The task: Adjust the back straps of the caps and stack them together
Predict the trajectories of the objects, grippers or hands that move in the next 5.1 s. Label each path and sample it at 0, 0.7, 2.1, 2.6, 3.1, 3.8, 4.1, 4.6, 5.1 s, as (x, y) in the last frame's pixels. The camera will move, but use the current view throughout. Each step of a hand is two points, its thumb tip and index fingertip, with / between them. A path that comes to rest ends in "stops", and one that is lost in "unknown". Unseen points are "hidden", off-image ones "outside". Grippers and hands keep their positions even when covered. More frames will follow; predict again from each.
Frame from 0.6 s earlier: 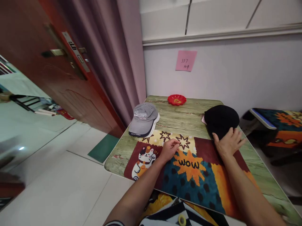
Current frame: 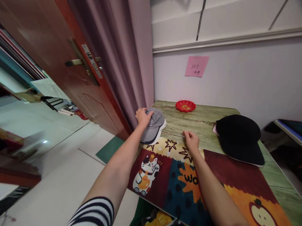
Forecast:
gray baseball cap with white lettering: (153, 124) (152, 123) (200, 150) (190, 133) (192, 143) (191, 142) (193, 142) (190, 141) (189, 141)
left hand: (152, 111)/(149, 111) (187, 110)/(187, 124) unknown

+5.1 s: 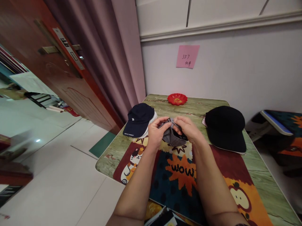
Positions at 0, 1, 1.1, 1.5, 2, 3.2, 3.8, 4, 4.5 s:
left hand: (171, 123)/(169, 119) (171, 125)/(167, 121) (170, 122)/(165, 124) (169, 123)/(167, 128) (165, 123)/(162, 126) (173, 127)/(170, 124) (174, 128)/(170, 124) (173, 128)/(171, 124) (173, 128)/(174, 125)
right hand: (172, 120)/(176, 127) (171, 121)/(169, 123) (171, 122)/(169, 123) (167, 129)/(166, 124) (172, 130)/(169, 126) (173, 121)/(173, 123) (172, 118)/(175, 124) (171, 120)/(175, 122) (173, 123)/(176, 124)

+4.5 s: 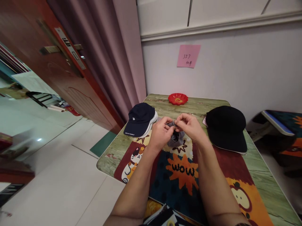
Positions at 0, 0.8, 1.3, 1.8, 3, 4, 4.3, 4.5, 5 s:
gray baseball cap with white lettering: (176, 136) (176, 136) (172, 134) (172, 136) (171, 133) (169, 134) (171, 133) stops
left hand: (174, 128)/(174, 124) (174, 128)/(175, 125) (170, 126)/(169, 122) (169, 123)/(165, 119) (161, 116)/(161, 121) (164, 117)/(162, 122) (167, 121)/(164, 125) (170, 124)/(167, 121) (172, 127)/(169, 126)
right hand: (173, 122)/(177, 123) (174, 124)/(175, 126) (169, 131)/(168, 120) (168, 127)/(168, 121) (170, 123)/(169, 119) (168, 129)/(169, 122) (172, 122)/(173, 126) (173, 120)/(174, 125) (170, 126)/(171, 129)

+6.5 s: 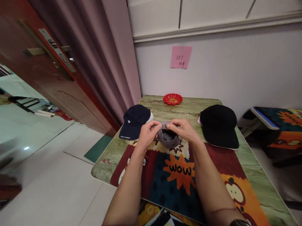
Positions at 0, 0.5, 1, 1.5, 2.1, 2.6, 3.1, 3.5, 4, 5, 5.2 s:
gray baseball cap with white lettering: (169, 137) (168, 138) (169, 142) (159, 143) (232, 86) (222, 115) (220, 121) (217, 121) (217, 121) (220, 123) (220, 123)
left hand: (163, 125)/(161, 127) (153, 122)/(152, 124) (150, 133)/(158, 132) (140, 127)/(150, 124) (171, 152)/(171, 151) (170, 153)/(171, 151) (170, 153)/(171, 152) (170, 153)/(171, 152) (170, 156)/(170, 153) (127, 109)/(130, 110) (128, 105)/(130, 106)
right hand: (167, 129)/(168, 130) (184, 121)/(181, 122) (183, 113)/(173, 118) (180, 156)/(177, 153) (244, 108)/(247, 104) (237, 131)/(236, 127) (232, 130)/(248, 131) (211, 128)/(234, 126) (209, 129)/(235, 126) (175, 116)/(174, 117) (170, 117)/(170, 119)

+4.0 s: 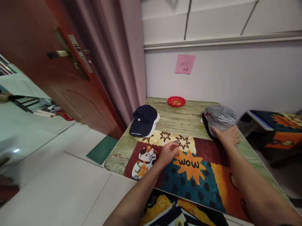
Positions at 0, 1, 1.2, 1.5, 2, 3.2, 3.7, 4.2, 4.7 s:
navy baseball cap: (143, 120) (146, 118) (148, 113) (149, 107) (177, 125) (184, 130) (182, 130) (181, 132) (179, 132)
left hand: (180, 149)/(179, 147) (139, 107)/(141, 108) (141, 103)/(143, 104) (139, 99)/(142, 99) (163, 111)/(163, 110) (174, 122)/(173, 118) (176, 118)/(173, 120) (178, 117)/(173, 120) (170, 119)/(166, 121)
right hand: (213, 127)/(236, 124) (183, 114)/(182, 115) (180, 114)/(178, 116) (175, 116)/(173, 118) (190, 111)/(186, 109) (191, 114)/(188, 116) (178, 118)/(178, 119) (175, 120)/(174, 120) (181, 114)/(176, 117)

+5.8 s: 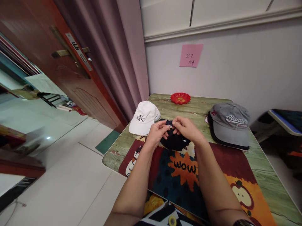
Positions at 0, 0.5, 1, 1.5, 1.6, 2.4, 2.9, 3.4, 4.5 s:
left hand: (172, 127)/(170, 124) (170, 126)/(172, 123) (171, 122)/(166, 117) (169, 121)/(164, 122) (168, 121)/(164, 123) (165, 117)/(164, 120) (167, 120)/(164, 121) stops
right hand: (172, 123)/(172, 126) (174, 120)/(172, 122) (174, 117)/(174, 118) (171, 118)/(171, 119) (171, 118)/(171, 119) (171, 120)/(172, 122) (171, 122)/(171, 124) (171, 122)/(172, 122) (170, 126)/(172, 129)

